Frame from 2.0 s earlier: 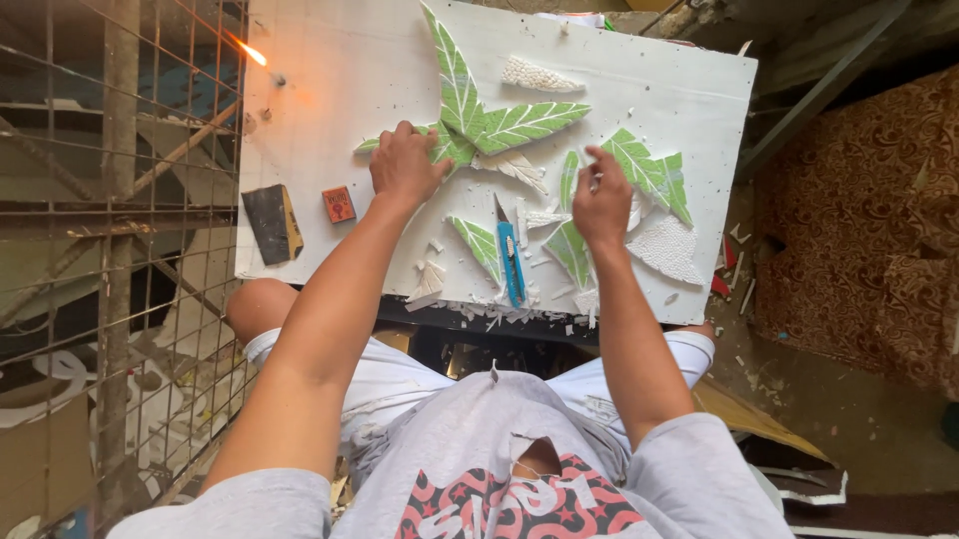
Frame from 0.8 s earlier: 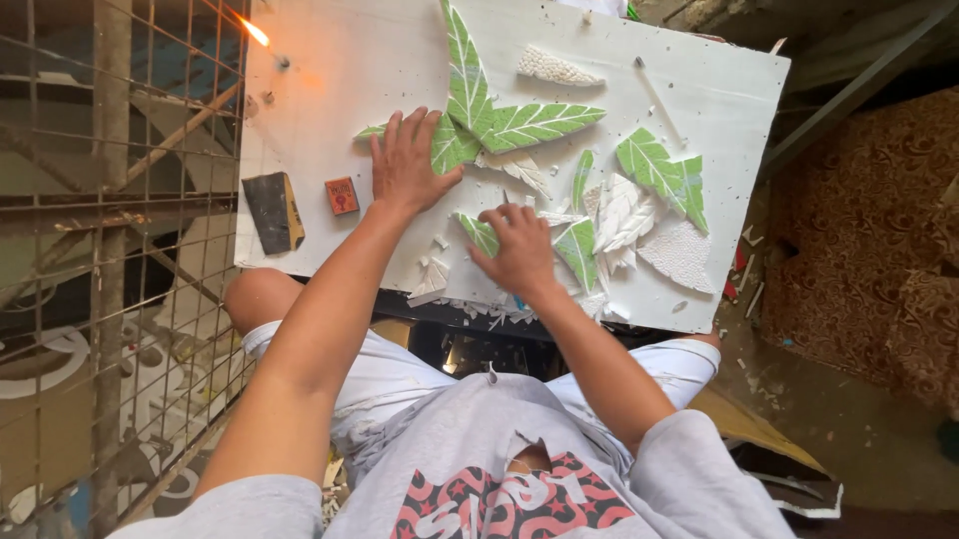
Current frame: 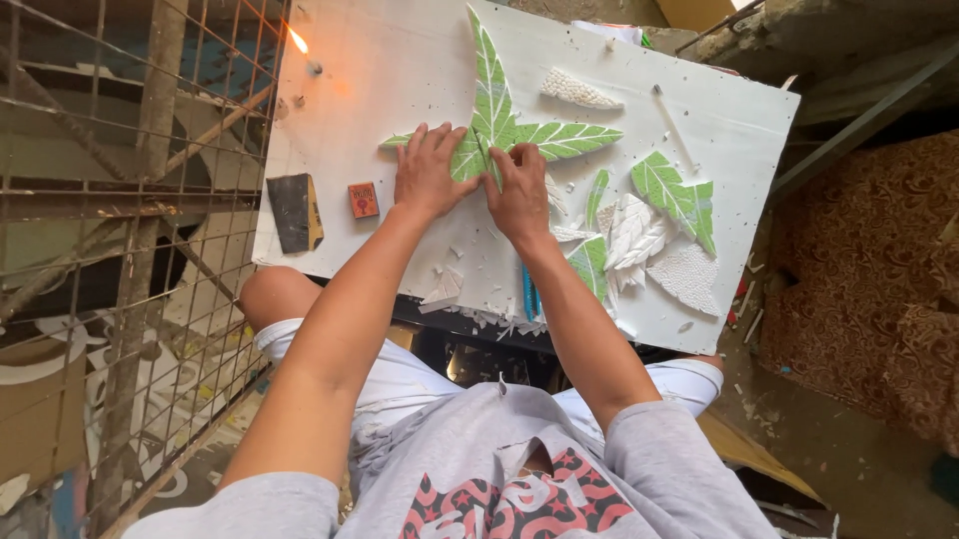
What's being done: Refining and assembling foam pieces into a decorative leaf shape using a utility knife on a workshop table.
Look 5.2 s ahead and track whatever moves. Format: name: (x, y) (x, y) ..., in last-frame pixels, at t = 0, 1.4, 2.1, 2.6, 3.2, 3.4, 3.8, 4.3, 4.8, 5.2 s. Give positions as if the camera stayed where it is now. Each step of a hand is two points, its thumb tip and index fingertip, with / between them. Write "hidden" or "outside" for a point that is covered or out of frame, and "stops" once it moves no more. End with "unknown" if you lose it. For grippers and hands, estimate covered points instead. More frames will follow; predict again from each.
small green foam leaf piece: (496, 168) (498, 185) (512, 188) (495, 199) (499, 190) (494, 188) (501, 171) (506, 190) (504, 179) (484, 152)
translucent glue stick: (676, 130) (676, 130) (676, 130) (676, 130) (671, 42) (533, 48) (331, 55) (318, 61) (319, 62) (373, 92)
left hand: (478, 181)/(463, 131) (476, 181)/(477, 143) (478, 169)/(471, 115) (503, 205)/(497, 210) (502, 207)/(498, 205) (500, 203)/(496, 207) (485, 216)/(472, 186) (407, 227)/(412, 208) (468, 205)/(478, 202) (485, 210)/(505, 218)
right hand: (488, 175)/(492, 154) (485, 212)/(504, 176) (504, 220)/(522, 202) (652, 131)/(666, 118) (690, 81)/(689, 77) (457, 54)/(455, 49) (357, 65)/(363, 70) (347, 81)/(348, 75) (349, 77)/(353, 80) (391, 51)/(389, 36)

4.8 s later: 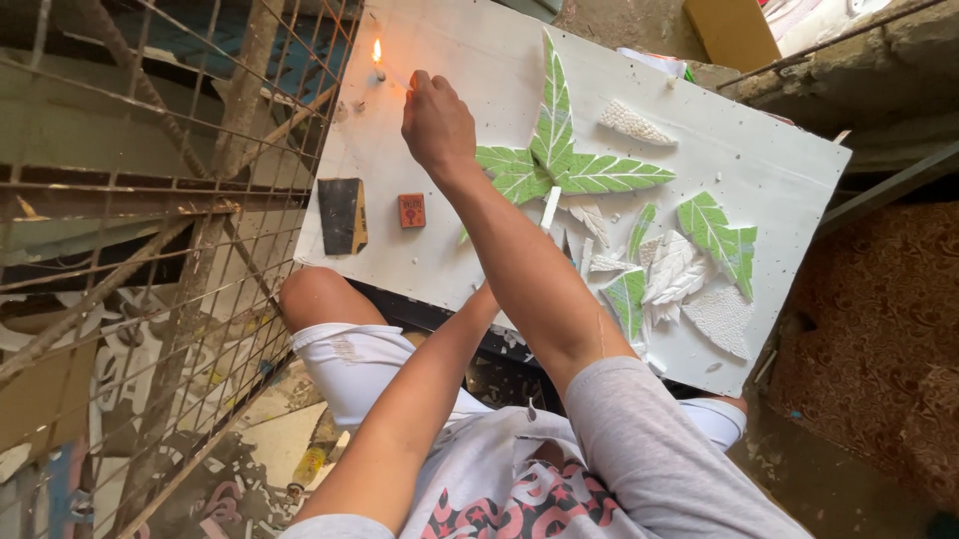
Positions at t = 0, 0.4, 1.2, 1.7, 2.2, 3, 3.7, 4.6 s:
small green foam leaf piece: (550, 208) (534, 179) (503, 121) stops
translucent glue stick: (400, 85) (452, 121) (546, 186) (547, 195) (544, 185) (540, 203) (541, 201) (674, 188)
left hand: (518, 234)/(523, 229) (535, 241)/(548, 247) (518, 169)/(496, 150) stops
right hand: (413, 95)/(415, 97) (465, 77)/(463, 61) (550, 197)/(541, 183) (545, 204)/(543, 194) (544, 188)/(546, 185) (543, 206)/(544, 196) (552, 201)/(556, 221) (687, 185)/(674, 181)

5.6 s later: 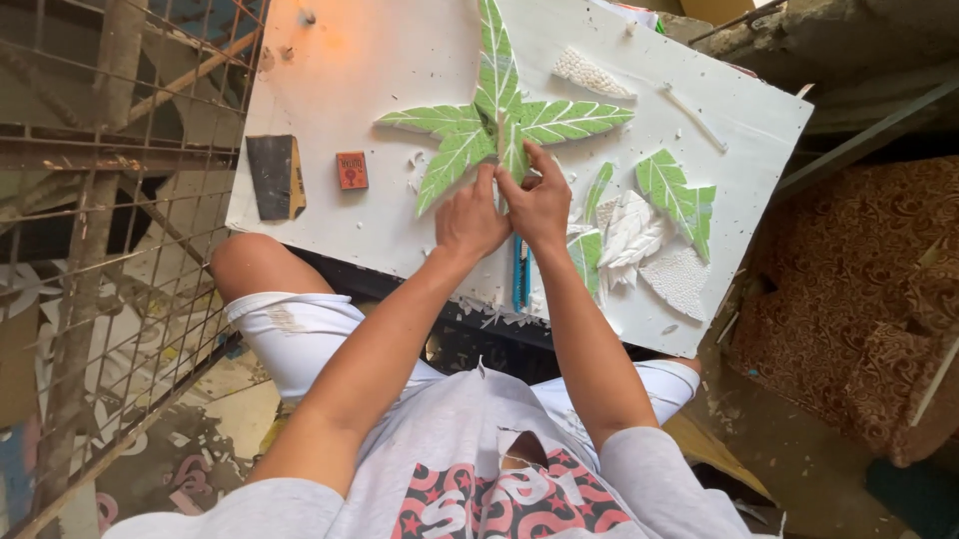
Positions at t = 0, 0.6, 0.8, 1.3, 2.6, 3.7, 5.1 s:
small green foam leaf piece: (509, 151) (506, 154) (505, 157) (502, 157) (505, 172) (499, 159) (507, 162)
left hand: (516, 205)/(496, 181) (481, 168)/(463, 112) (481, 168)/(465, 111) (479, 168)/(465, 111) (479, 186)/(497, 137) (507, 181)/(487, 225) (509, 175)/(491, 227)
right hand: (499, 170)/(526, 140) (495, 174)/(516, 144) (495, 171)/(508, 144) (491, 166)/(501, 146) (507, 141)/(502, 134) (501, 148)/(494, 122) (597, 103)/(605, 70)

